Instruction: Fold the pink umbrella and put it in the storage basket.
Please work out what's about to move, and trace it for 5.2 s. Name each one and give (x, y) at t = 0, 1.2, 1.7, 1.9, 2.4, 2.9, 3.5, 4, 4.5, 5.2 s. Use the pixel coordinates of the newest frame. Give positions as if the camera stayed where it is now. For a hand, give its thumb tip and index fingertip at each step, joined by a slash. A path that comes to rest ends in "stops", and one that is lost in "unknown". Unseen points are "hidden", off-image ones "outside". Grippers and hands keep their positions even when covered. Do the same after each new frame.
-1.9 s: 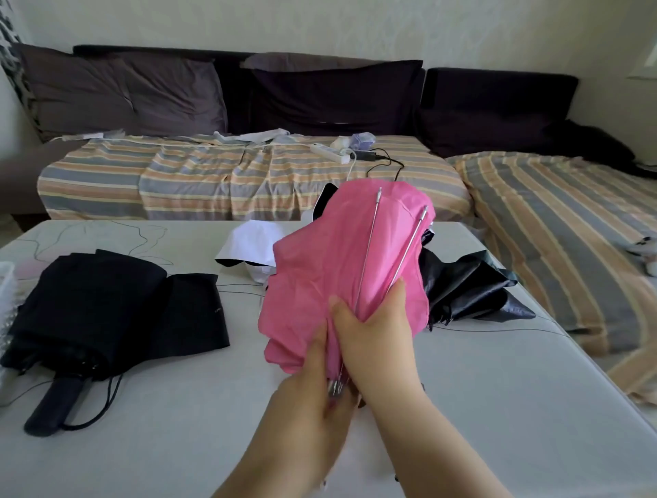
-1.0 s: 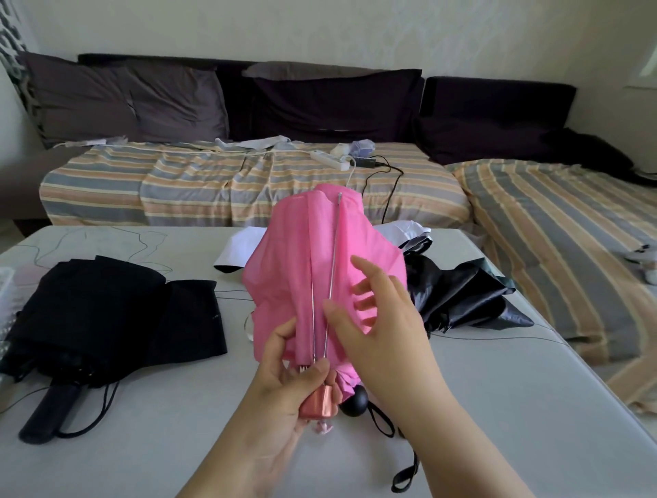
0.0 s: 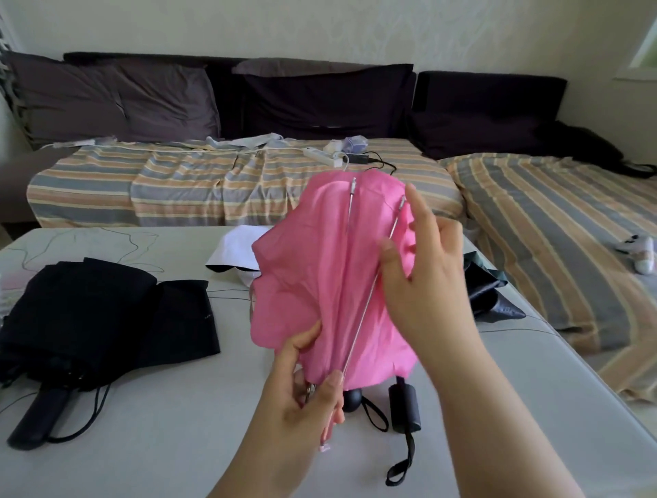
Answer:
pink folding umbrella: (337, 277) (356, 319) (341, 301) (335, 286) (293, 273) (294, 269) (301, 269) (303, 268) (296, 269) (309, 289)
left hand: (345, 375)/(325, 328) (331, 379)/(318, 340) (318, 355)/(319, 330) (313, 355)/(316, 326) (313, 350)/(292, 310) (305, 342)/(301, 310) (307, 346)/(302, 311) (306, 343)/(311, 312) (297, 345)/(297, 319) (293, 351)/(298, 332)
right hand: (380, 240)/(400, 187) (383, 268)/(390, 214) (333, 315)/(385, 228) (332, 307)/(354, 309) (309, 325)/(296, 302) (322, 336)/(307, 303) (320, 358)/(319, 294) (317, 318)/(311, 306) (337, 285)/(334, 287) (366, 255)/(376, 281)

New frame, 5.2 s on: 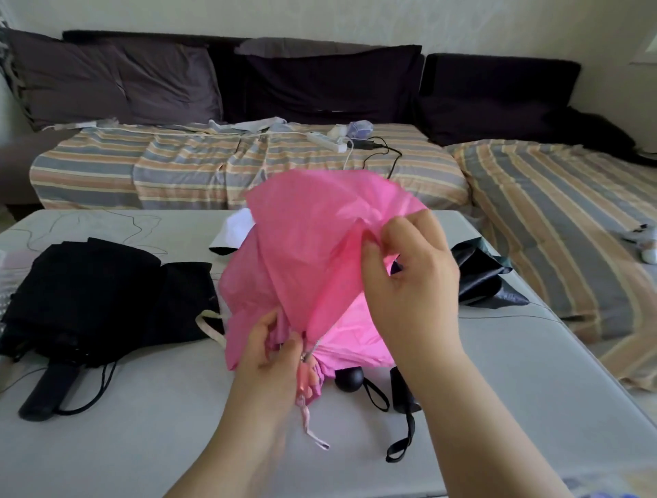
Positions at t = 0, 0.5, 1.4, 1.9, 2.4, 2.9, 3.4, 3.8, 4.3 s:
pink folding umbrella: (313, 269) (304, 243) (311, 255) (307, 254) (317, 257) (310, 257) (309, 253) (311, 263) (319, 259)
left hand: (297, 331)/(301, 312) (290, 312)/(289, 292) (298, 318)/(286, 278) (284, 309)/(266, 267) (292, 314)/(277, 271) (281, 311)/(290, 277) (285, 313)/(281, 272) (285, 317)/(282, 274) (286, 310)/(284, 270)
right hand: (372, 234)/(381, 261) (298, 301)/(313, 288) (415, 282)/(415, 250) (418, 287)/(414, 279) (377, 268)/(381, 278) (392, 267)/(387, 280) (395, 272)/(393, 254) (390, 269)/(406, 268) (414, 289)/(402, 252)

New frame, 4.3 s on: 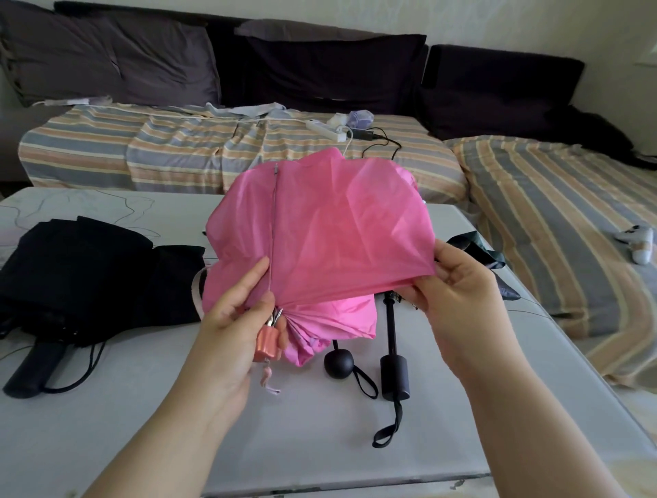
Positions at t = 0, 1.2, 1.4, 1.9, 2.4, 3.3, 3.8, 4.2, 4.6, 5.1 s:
pink folding umbrella: (313, 244) (345, 259) (345, 263) (323, 242) (300, 245) (310, 247) (277, 246) (315, 260) (320, 253) (332, 266)
left hand: (278, 294)/(277, 254) (288, 323)/(310, 281) (285, 325)/(304, 284) (282, 314)/(288, 264) (316, 342)/(310, 288) (268, 311)/(258, 268) (269, 304)/(248, 260) (333, 346)/(326, 315) (326, 325)/(268, 314) (294, 319)/(294, 343)
right hand: (408, 277)/(397, 240) (487, 212)/(474, 223) (493, 213)/(482, 228) (430, 248)/(438, 283) (284, 273)/(279, 248) (369, 256)/(415, 246) (393, 283)/(398, 290) (326, 271)/(350, 262) (332, 271)/(336, 265) (353, 265)/(356, 260)

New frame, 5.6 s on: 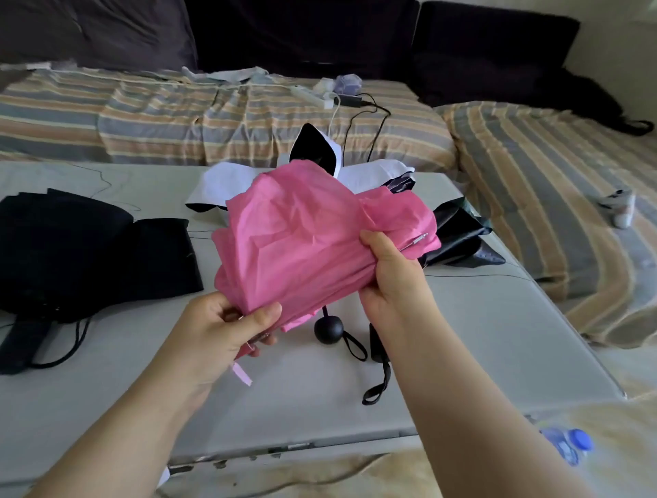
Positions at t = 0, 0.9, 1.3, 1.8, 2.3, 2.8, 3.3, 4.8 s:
pink folding umbrella: (313, 244) (281, 252) (269, 249) (271, 265) (228, 241) (201, 200) (215, 297) (211, 303)
left hand: (282, 310)/(276, 313) (232, 329)/(241, 319) (230, 303)/(207, 330) (213, 290)/(214, 305) (173, 262)/(157, 297) (135, 208)/(126, 233) (172, 322)/(155, 349) (160, 313)/(147, 341)
right hand: (353, 233)/(359, 220) (343, 249)/(352, 241) (339, 262)/(333, 243) (333, 250)/(339, 246) (304, 246)/(307, 237) (264, 219)/(266, 208) (270, 320)/(272, 292) (257, 290)/(281, 274)

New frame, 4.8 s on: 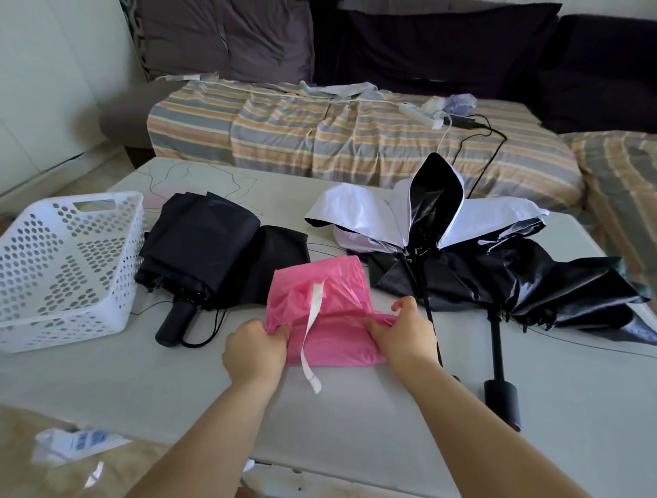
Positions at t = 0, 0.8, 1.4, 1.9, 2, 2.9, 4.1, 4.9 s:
left hand: (281, 320)/(270, 345) (259, 326)/(255, 331) (291, 231)/(299, 205) (314, 307)/(321, 283) (312, 307)/(311, 294) (320, 298)/(312, 270) (307, 276)/(306, 276) (301, 268)/(300, 273)
right hand: (370, 318)/(393, 305) (340, 357)/(343, 327) (342, 353)/(344, 331) (342, 353)/(345, 336) (343, 353)/(345, 335) (340, 352)/(340, 328) (350, 387)/(328, 334) (353, 387)/(328, 335)

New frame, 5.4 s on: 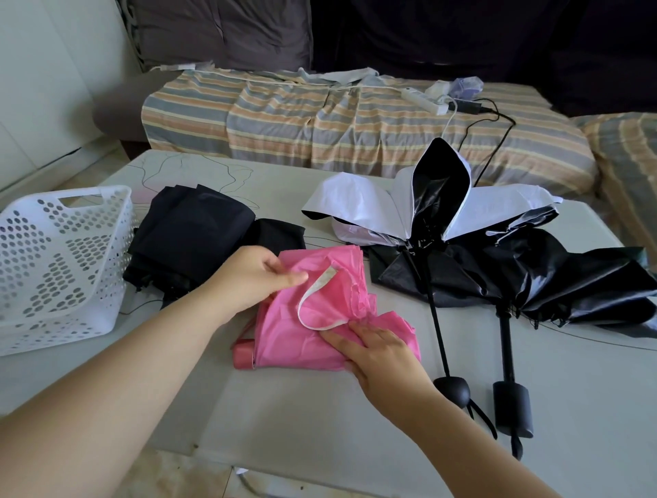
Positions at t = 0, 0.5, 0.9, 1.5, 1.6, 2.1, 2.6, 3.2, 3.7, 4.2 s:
pink folding umbrella: (318, 315) (319, 309) (332, 307) (327, 309) (328, 310) (335, 355) (337, 356) (326, 346) (348, 364) (362, 415)
left hand: (306, 275)/(282, 284) (311, 266)/(306, 251) (294, 290)/(294, 296) (318, 348)/(324, 311) (308, 369)/(314, 332) (305, 455)/(308, 405) (321, 410)/(321, 363) (319, 395)/(317, 367) (283, 377)/(302, 344) (382, 385)/(354, 354)
right hand: (350, 386)/(326, 330) (354, 383)/(326, 330) (347, 391)/(323, 336) (345, 347)/(345, 317) (345, 351)/(329, 318) (369, 307)/(361, 293) (374, 282)/(353, 262) (368, 395)/(366, 370) (396, 378)/(402, 328) (398, 411)/(398, 371)

